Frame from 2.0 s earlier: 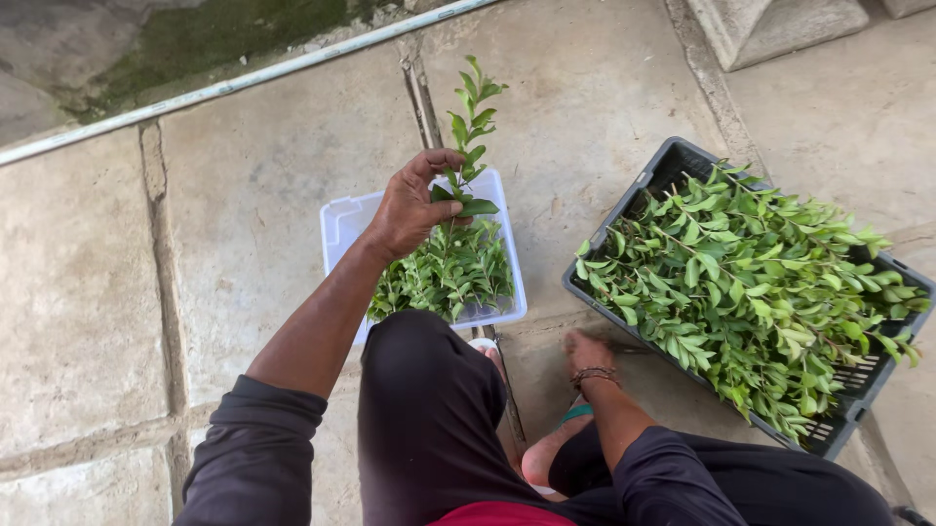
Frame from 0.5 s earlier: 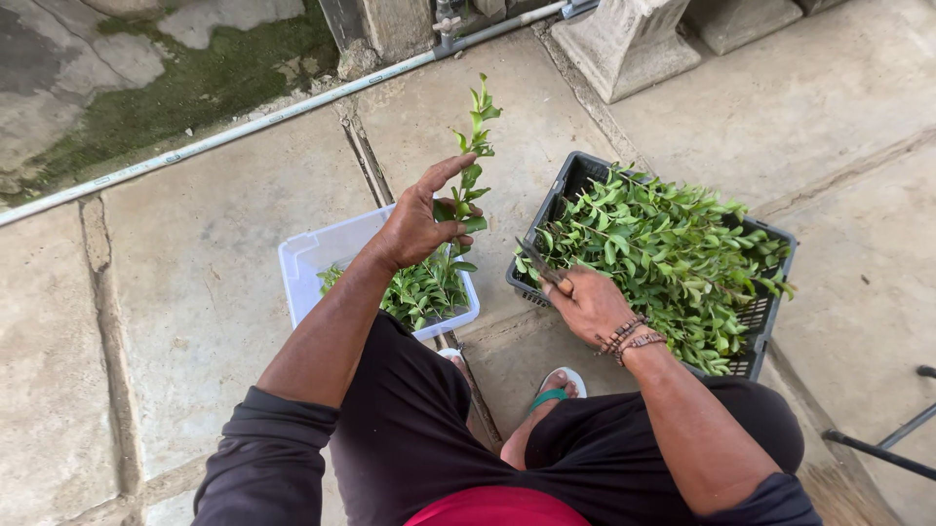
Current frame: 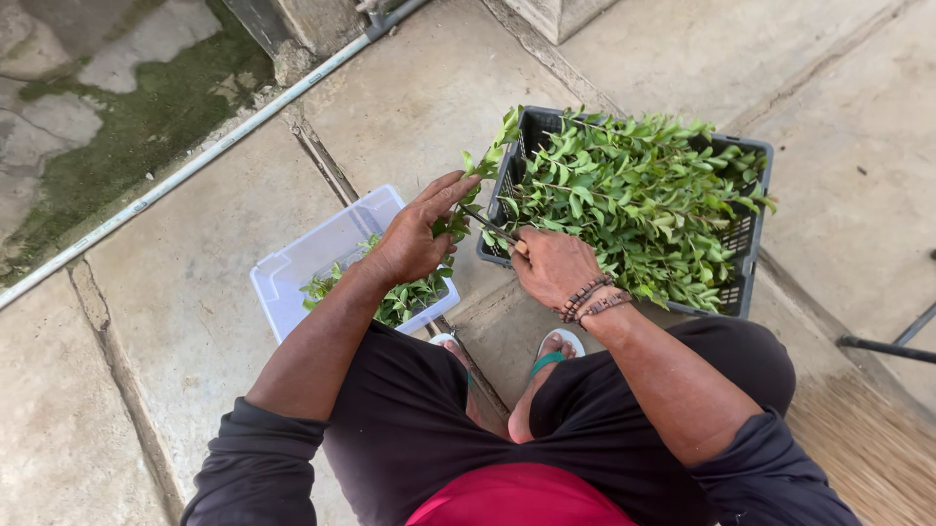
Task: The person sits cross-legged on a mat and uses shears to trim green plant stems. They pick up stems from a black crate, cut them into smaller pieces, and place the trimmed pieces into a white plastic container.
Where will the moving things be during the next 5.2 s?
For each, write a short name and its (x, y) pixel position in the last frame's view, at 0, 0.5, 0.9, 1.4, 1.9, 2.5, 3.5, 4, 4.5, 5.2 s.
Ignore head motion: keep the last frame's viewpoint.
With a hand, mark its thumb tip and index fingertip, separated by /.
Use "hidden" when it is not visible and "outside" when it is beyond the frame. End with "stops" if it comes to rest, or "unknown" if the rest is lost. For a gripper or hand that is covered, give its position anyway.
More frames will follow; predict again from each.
metal shears with orange handles: (505, 237) (505, 247) (499, 244) (586, 175) (523, 211) (549, 186) (710, 102) (756, 123) (619, 193) (575, 203)
leafy green stem: (468, 197) (480, 202) (471, 198) (513, 232) (492, 249) (377, 257) hidden hidden hidden hidden
branched leafy green stem: hidden hidden hidden hidden hidden hidden (577, 162) (611, 153) (547, 138) (511, 125)
left hand: (446, 243)/(479, 175) (455, 249)/(488, 185) (442, 242)/(476, 176) (482, 271)/(524, 223) (502, 239)/(503, 231) (386, 242)/(381, 241) (543, 188)/(546, 183) (532, 203)/(536, 197) (491, 234)/(490, 224) (521, 231)/(520, 233)
right hand: (515, 253)/(525, 251) (517, 263)/(527, 259) (504, 256)/(528, 263) (536, 201)/(555, 201) (495, 246)/(503, 241) (520, 214)/(529, 206) (674, 126)/(676, 112) (712, 149)/(703, 149) (606, 209)/(621, 226) (579, 216)/(586, 207)

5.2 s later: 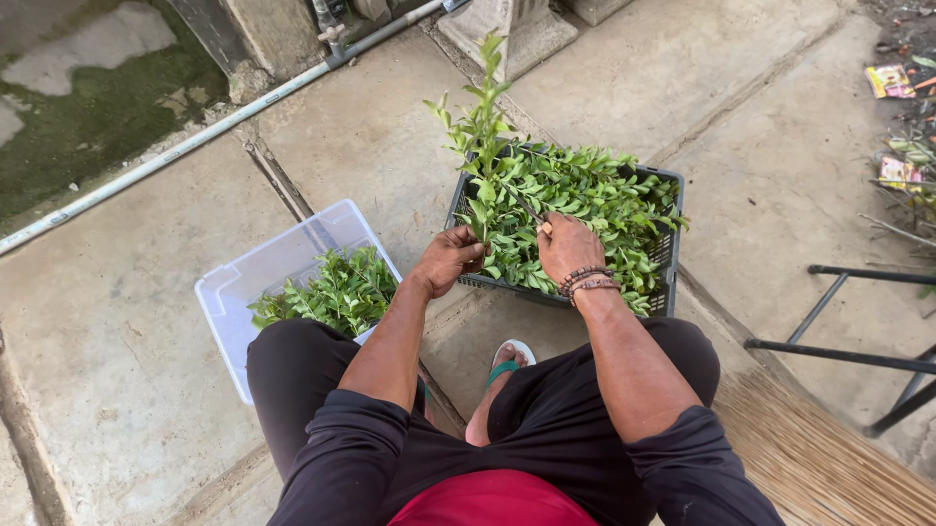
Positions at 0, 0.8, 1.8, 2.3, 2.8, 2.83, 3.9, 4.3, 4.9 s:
metal shears with orange handles: (537, 218) (535, 230) (526, 242) (518, 259) (513, 288) (511, 290) (496, 283) (497, 269) (481, 262)
branched leafy green stem: (480, 146) (530, 178) (515, 204) (498, 230) (461, 217) (462, 218) (469, 194) (242, 143) (269, 308)
left hand: (488, 243)/(487, 245) (474, 241)/(476, 236) (468, 256)/(470, 251) (463, 274)/(469, 268) (461, 246)/(461, 247) (460, 250)/(459, 249) (454, 235)/(457, 224) (242, 165)/(239, 163) (295, 338)/(288, 333)
right hand: (541, 229)/(545, 222) (545, 242)/(545, 224) (533, 256)/(541, 260) (525, 269)/(536, 277) (522, 304)/(534, 297) (522, 304)/(532, 299) (509, 297)/(518, 289) (504, 283)/(518, 284) (485, 273)/(501, 277)

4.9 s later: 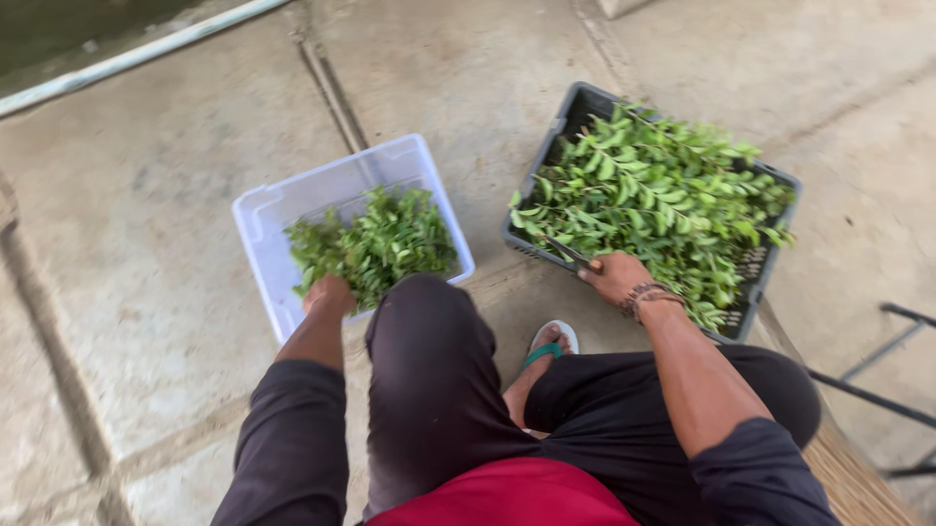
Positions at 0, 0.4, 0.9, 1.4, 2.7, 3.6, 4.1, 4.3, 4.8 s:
metal shears with orange handles: (576, 259) (641, 155) (690, 157) (686, 207) (644, 248) (631, 235) (611, 240) (621, 232) (555, 257)
leafy green stem: hidden hidden hidden (660, 212) (614, 226) (581, 211) (575, 212) (578, 213) (570, 228)
left hand: (351, 299)/(342, 290) (343, 269)/(310, 269) (513, 181)/(499, 137) (588, 250)/(602, 241) (553, 252)/(560, 245) (554, 240)/(550, 232) (562, 230)/(556, 225) (561, 226)/(555, 222) (541, 254)/(541, 247)
right hand: (580, 274)/(595, 280) (632, 179)/(648, 165) (683, 177)/(693, 156) (685, 225)/(702, 189) (654, 266)/(657, 276) (621, 260)/(628, 262) (611, 263)/(616, 260) (611, 255)/(620, 257) (562, 287)/(571, 282)

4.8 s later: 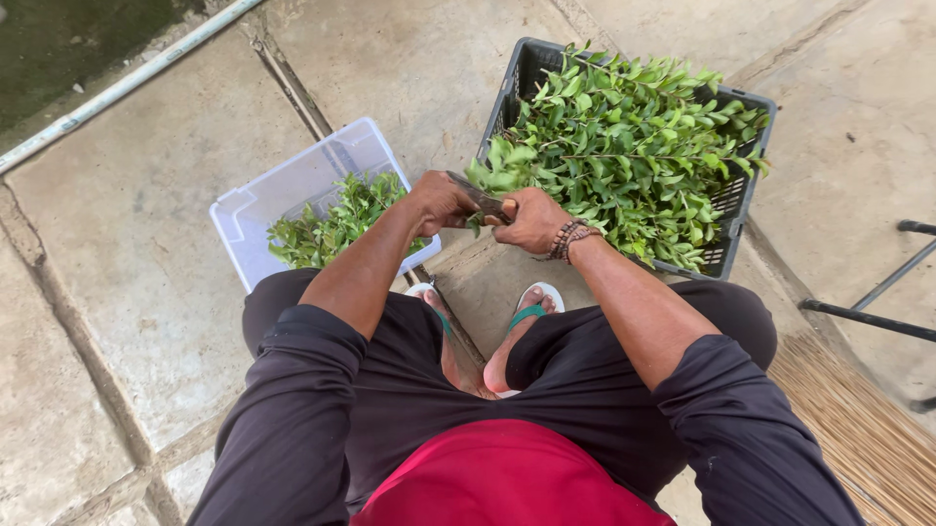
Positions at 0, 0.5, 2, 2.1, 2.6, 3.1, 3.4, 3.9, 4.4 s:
metal shears with orange handles: (486, 202) (497, 168) (498, 218) (499, 224) (580, 189) (572, 191) (566, 200) (571, 206) (580, 146)
leafy green stem: (500, 172) (364, 187) hidden hidden hidden hidden hidden hidden hidden
leafy green stem: hidden hidden (524, 199) (525, 206) (522, 175) (527, 178) (523, 186) (506, 174) (489, 137)
left hand: (479, 203)/(479, 197) (371, 197)/(366, 201) (523, 211)/(515, 214) (524, 226)/(519, 225) (501, 200)/(503, 192) (506, 205)/(508, 194) (507, 214)/(511, 204) (484, 202)/(486, 198) (490, 171)/(493, 168)
right hand: (496, 231)/(507, 225) (501, 198)/(522, 198) (506, 244)/(526, 245) (507, 252)/(523, 252) (580, 206)/(594, 214) (580, 210)/(585, 220) (572, 212)/(579, 223) (575, 220)/(588, 221) (562, 168)/(569, 175)

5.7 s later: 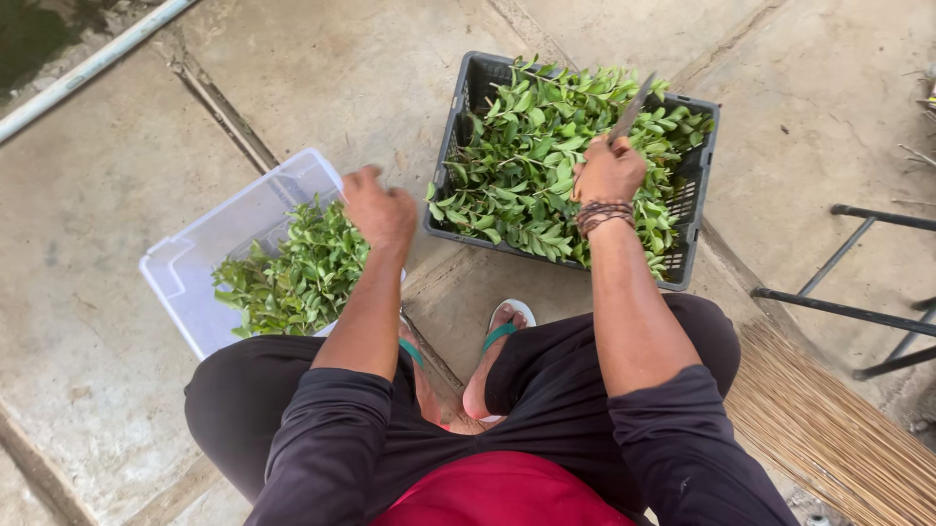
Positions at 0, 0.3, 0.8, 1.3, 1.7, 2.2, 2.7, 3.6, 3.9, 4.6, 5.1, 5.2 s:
metal shears with orange handles: (623, 126) (638, 130) (626, 122) (579, 130) (604, 129) (703, 138) (690, 125) (565, 132) (532, 126) (442, 232) (519, 192) (504, 184)
short leafy green sprig: hidden (476, 175) (458, 143) (307, 227) hidden hidden hidden hidden hidden hidden hidden hidden
leafy green stem: hidden hidden hidden hidden hidden hidden (549, 177) (475, 121) (414, 132) (415, 175) (413, 214) (417, 218)
left hand: (389, 190)/(377, 169) (499, 226)/(513, 214) (466, 167)/(467, 165) (319, 247)/(315, 252) (344, 244)/(307, 235) (543, 206)/(540, 180) (527, 206)/(531, 197) (465, 211)/(463, 200) (434, 208)/(430, 203) (430, 237)/(434, 237) (432, 244)/(443, 246) (431, 247)/(442, 249)
right hand: (597, 134)/(591, 148) (616, 137)/(611, 146) (602, 136)/(600, 143) (559, 147)/(557, 155) (582, 146)/(580, 150) (685, 136)/(680, 146) (667, 129)/(661, 139) (559, 157)/(566, 155) (535, 148)/(539, 146) (427, 257)/(446, 261) (505, 221)/(517, 206) (488, 212)/(498, 196)

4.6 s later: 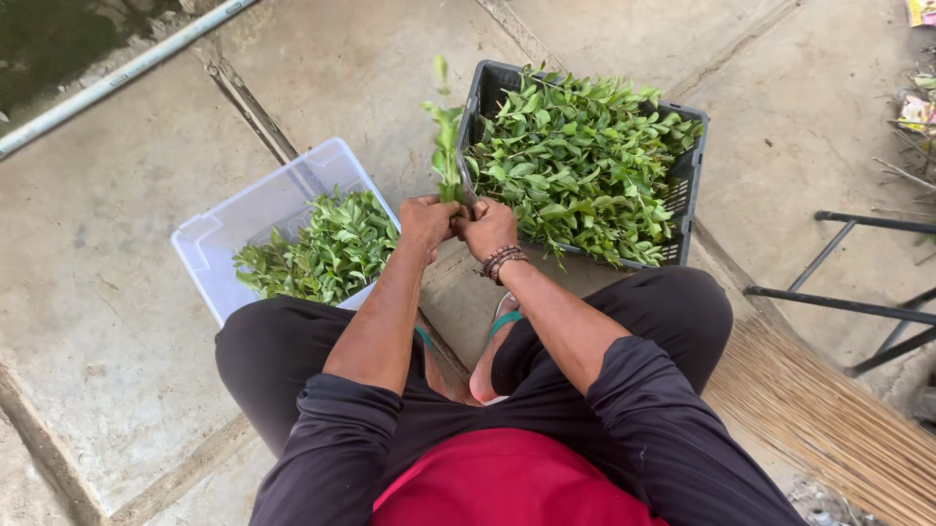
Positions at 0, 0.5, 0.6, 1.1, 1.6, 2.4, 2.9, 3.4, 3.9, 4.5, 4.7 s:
metal shears with orange handles: (469, 196) (539, 165) (527, 154) (449, 205) (494, 161) (539, 159) (579, 130) (524, 154) (475, 173) (512, 185) (517, 187)
leafy green stem: (446, 143) (441, 183) (445, 187) (434, 167) (324, 212) hidden hidden hidden hidden hidden hidden
leafy green stem: hidden hidden hidden hidden hidden hidden (521, 213) (426, 97) (464, 147) (475, 167) (474, 170)
left hand: (456, 204)/(459, 205) (458, 212)/(467, 216) (457, 214)/(466, 218) (436, 213)/(440, 207) (343, 253)/(335, 256) (490, 221)/(485, 200) (473, 230)/(478, 229) (413, 183)/(420, 186) (446, 209)/(451, 204) (436, 214)/(443, 207) (429, 201)/(433, 195)
right hand: (454, 218)/(471, 223) (525, 191)/(536, 179) (511, 180)/(520, 166) (455, 231)/(450, 211) (477, 188)/(483, 175) (533, 182)/(537, 181) (554, 155)/(557, 149) (523, 177)/(527, 173) (483, 188)/(479, 172) (514, 197)/(529, 198) (520, 205)/(532, 212)

